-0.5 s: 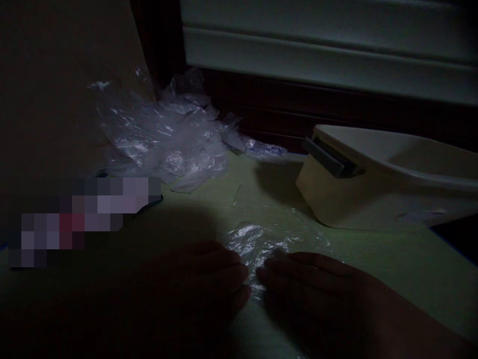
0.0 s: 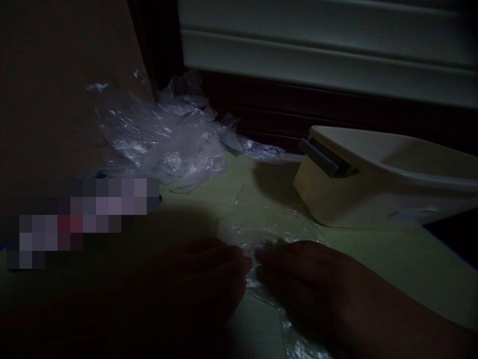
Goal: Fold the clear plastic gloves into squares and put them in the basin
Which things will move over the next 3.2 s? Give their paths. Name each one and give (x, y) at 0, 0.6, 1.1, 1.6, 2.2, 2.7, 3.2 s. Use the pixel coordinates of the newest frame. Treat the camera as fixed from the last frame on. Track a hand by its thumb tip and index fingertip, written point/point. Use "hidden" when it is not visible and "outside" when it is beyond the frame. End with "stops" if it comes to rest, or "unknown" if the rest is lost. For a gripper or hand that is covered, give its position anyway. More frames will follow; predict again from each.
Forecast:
clear plastic glove: (263, 249) (260, 254) (255, 257) (257, 256) (257, 255) (255, 260) (256, 261)
right hand: (275, 285)/(250, 281) (280, 284)/(262, 278) (284, 290)/(272, 308) (277, 349)/outside (277, 356)/outside (298, 338)/(294, 354) (290, 339)/outside

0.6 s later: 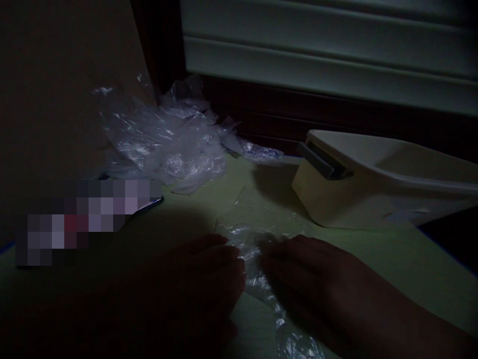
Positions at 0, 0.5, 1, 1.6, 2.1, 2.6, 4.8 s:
clear plastic glove: (260, 253) (255, 256) (257, 255) (257, 254) (255, 258) (256, 260) (254, 244)
right hand: (279, 282)/(262, 277) (283, 287)/(271, 304) (276, 343)/(280, 355) (276, 349)/outside (296, 331)/(292, 346) (288, 333)/(299, 352) (263, 283)/(254, 291)

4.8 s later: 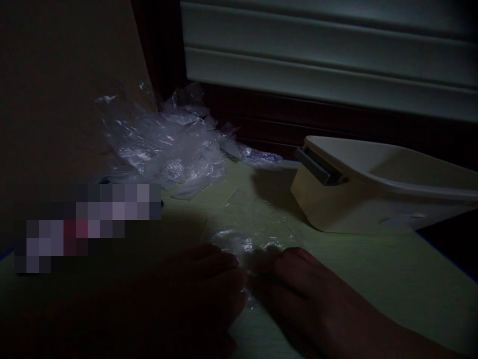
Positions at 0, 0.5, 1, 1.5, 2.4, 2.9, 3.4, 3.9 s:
clear plastic glove: (252, 249) (251, 247) (250, 247) (251, 247) (264, 260) (270, 271) (275, 264) (277, 268)
right hand: (261, 289)/(252, 297) (257, 314)/(240, 283) (257, 305)/(241, 284) (258, 310)/(240, 286) (305, 268)/(303, 272) (312, 293)/(302, 302) (322, 320)/(312, 314) (318, 344)/(309, 340)

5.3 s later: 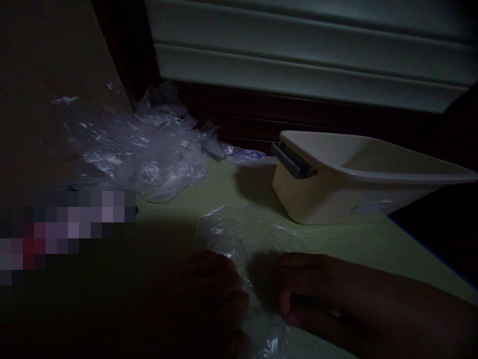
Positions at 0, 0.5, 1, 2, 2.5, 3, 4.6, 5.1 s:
clear plastic glove: (248, 267) (251, 265) (250, 260) (246, 255) (247, 255) (249, 254) (240, 251) (237, 244)
left hand: (260, 334)/(240, 325) (258, 308)/(245, 316) (255, 320)/(234, 316) (258, 346)/(245, 317) (244, 318)/(244, 286) (246, 315)/(248, 290) (230, 318)/(216, 274) (211, 249)/(212, 251)
right hand: (289, 319)/(287, 331) (290, 348)/(264, 311) (281, 315)/(270, 333) (282, 265)/(276, 274) (272, 276)/(266, 295) (299, 280)/(291, 307) (288, 256)/(269, 264) (265, 266)/(254, 260)

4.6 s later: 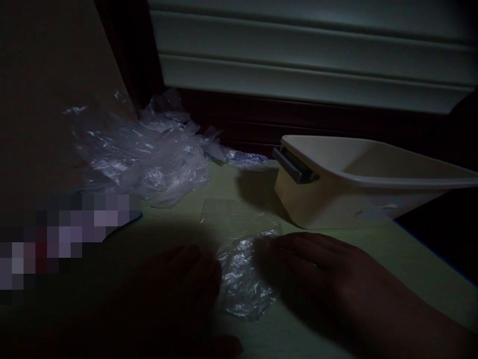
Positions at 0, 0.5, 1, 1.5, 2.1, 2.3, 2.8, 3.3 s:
clear plastic glove: (243, 257) (240, 250) (239, 252) (243, 281) (249, 289) (247, 293) (246, 298) (253, 301)
left hand: (234, 326)/(219, 280) (214, 255)/(215, 256) unknown
right hand: (291, 263)/(272, 270) (269, 272)/(258, 265) (270, 271)/(254, 260) (265, 273)/(252, 249) (276, 238)/(266, 241) (272, 229)/(267, 222) (265, 236)/(258, 222) (276, 230)/(272, 216)

